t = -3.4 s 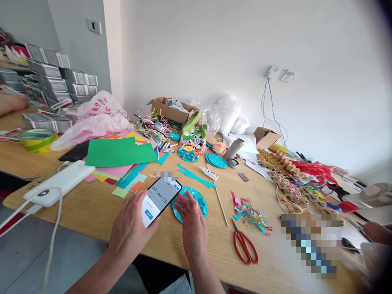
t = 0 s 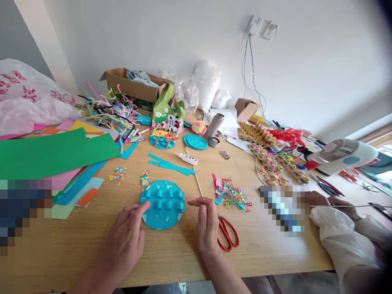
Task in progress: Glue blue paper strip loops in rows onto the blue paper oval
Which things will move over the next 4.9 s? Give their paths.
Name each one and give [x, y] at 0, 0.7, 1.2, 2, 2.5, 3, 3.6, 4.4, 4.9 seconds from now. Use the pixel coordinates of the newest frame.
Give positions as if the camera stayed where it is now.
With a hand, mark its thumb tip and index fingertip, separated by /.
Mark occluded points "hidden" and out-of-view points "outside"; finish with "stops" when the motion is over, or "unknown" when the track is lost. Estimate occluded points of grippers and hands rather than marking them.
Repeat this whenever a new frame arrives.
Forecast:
blue paper oval with loops: [162, 204] [162, 205] [162, 205] [162, 205] [163, 204] [163, 205] [170, 208] stops
left hand: [136, 222]/[150, 203] [139, 224]/[154, 202] [141, 224]/[155, 203] [140, 225]/[156, 204] [129, 218]/[134, 193] [130, 216]/[134, 192] [129, 215]/[136, 190] [136, 202]/[145, 183] [145, 199]/[143, 185]
right hand: [202, 206]/[194, 203] [183, 217]/[178, 206] [173, 220]/[170, 208] [176, 215]/[174, 207] [188, 201]/[185, 195] [193, 199]/[190, 192] [202, 196]/[198, 192] stops

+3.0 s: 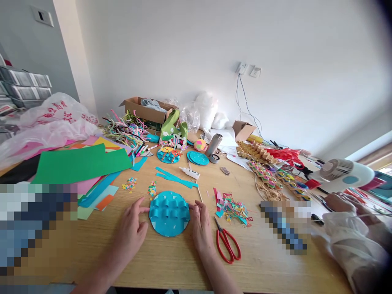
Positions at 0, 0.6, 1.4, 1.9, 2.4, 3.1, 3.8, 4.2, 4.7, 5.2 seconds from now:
left hand: [140, 221]/[145, 199] [139, 220]/[147, 197] [145, 208]/[154, 192] [155, 205]/[153, 193] [157, 202]/[153, 191] [158, 199]/[154, 188] [157, 198]/[153, 187] [156, 201]/[153, 189] stops
right hand: [197, 207]/[194, 202] [205, 205]/[201, 203] [204, 206]/[201, 205] [205, 205]/[201, 206] [203, 206]/[197, 206] [179, 193]/[179, 192] [212, 185]/[210, 189] [257, 218]/[259, 220] [212, 203]/[213, 210] [189, 168]/[191, 163]

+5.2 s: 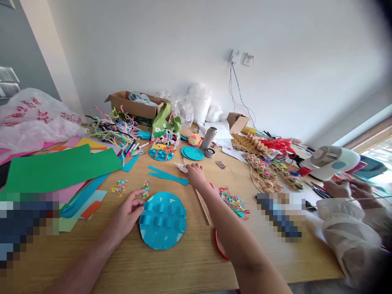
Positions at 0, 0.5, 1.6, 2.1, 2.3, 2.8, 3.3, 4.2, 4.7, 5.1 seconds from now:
white glue bottle: [183, 168] [199, 176] [192, 192] [201, 223] [204, 226] [202, 228] [203, 227] [201, 226] stops
left hand: [147, 206]/[146, 192] [149, 205]/[148, 192] [144, 209]/[145, 194] [169, 273]/[176, 257] [169, 274]/[175, 255] stops
right hand: [183, 165]/[185, 160] [205, 178]/[202, 175] [201, 183]/[198, 185] [202, 216]/[205, 217] [198, 221]/[205, 223] [191, 222]/[200, 223] [192, 221]/[201, 225] [190, 221]/[198, 232] stops

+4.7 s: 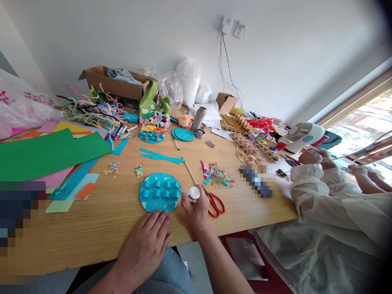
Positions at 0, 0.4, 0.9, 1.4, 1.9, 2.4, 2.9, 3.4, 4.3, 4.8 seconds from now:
white glue bottle: [192, 194] [192, 194] [192, 194] [193, 194] [192, 193] [192, 192] [192, 192] [195, 192] [177, 193] [177, 193]
right hand: [182, 192]/[189, 198] [183, 193]/[190, 198] [182, 192]/[190, 199] [183, 192]/[190, 198] [182, 191]/[189, 197] [182, 190]/[190, 197] [183, 190]/[190, 197] [186, 189]/[193, 196] [169, 193]/[175, 197] [169, 192]/[176, 196]

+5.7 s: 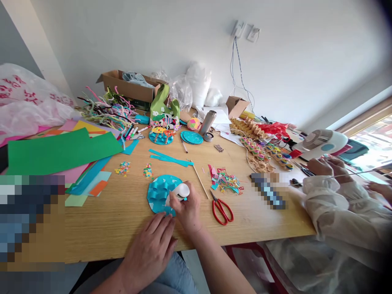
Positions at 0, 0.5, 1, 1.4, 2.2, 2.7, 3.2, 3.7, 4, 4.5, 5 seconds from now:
blue paper oval with loops: [167, 195] [166, 195] [166, 196] [167, 196] [167, 195] [167, 195] [166, 196] [167, 196] [173, 200] [169, 198] [168, 197]
white glue bottle: [180, 192] [176, 194] [178, 192] [163, 189] [160, 192] [160, 193] [174, 187] [182, 172] [194, 183] [203, 213] [206, 200]
left hand: [176, 238]/[177, 222] [173, 235]/[175, 224] [173, 237]/[175, 222] [164, 236]/[166, 221] [164, 234]/[165, 224] [164, 232]/[165, 223] [164, 233]/[166, 222] [164, 234]/[162, 215] [159, 211]/[157, 200] [171, 177]/[169, 168] [173, 216]/[179, 216]
right hand: [172, 192]/[179, 197] [166, 194]/[174, 198] [170, 191]/[177, 197] [153, 191]/[162, 193] [151, 194]/[158, 196] [151, 196]/[159, 196] [168, 183]/[175, 188] [185, 157]/[184, 166] [195, 168]/[195, 177] [205, 192]/[199, 205] [213, 185]/[208, 192]

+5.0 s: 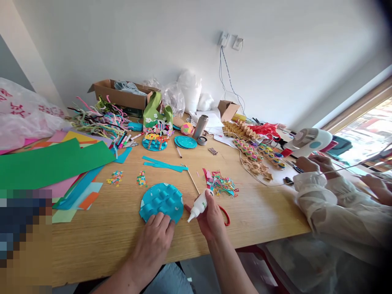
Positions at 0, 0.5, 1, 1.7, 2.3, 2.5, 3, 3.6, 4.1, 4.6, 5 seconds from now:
white glue bottle: [200, 205] [202, 201] [200, 201] [198, 200] [197, 200] [197, 200] [197, 200] [189, 200] [186, 202] stops
left hand: [168, 224]/[174, 224] [166, 236]/[174, 226] [176, 242]/[179, 227] stops
right hand: [206, 190]/[202, 196] [204, 193]/[204, 201] [191, 198]/[199, 205] [189, 199]/[196, 205] [188, 199]/[195, 206] [187, 199]/[195, 205] [188, 198]/[196, 205] [180, 199]/[188, 205] [177, 201]/[184, 204] stops

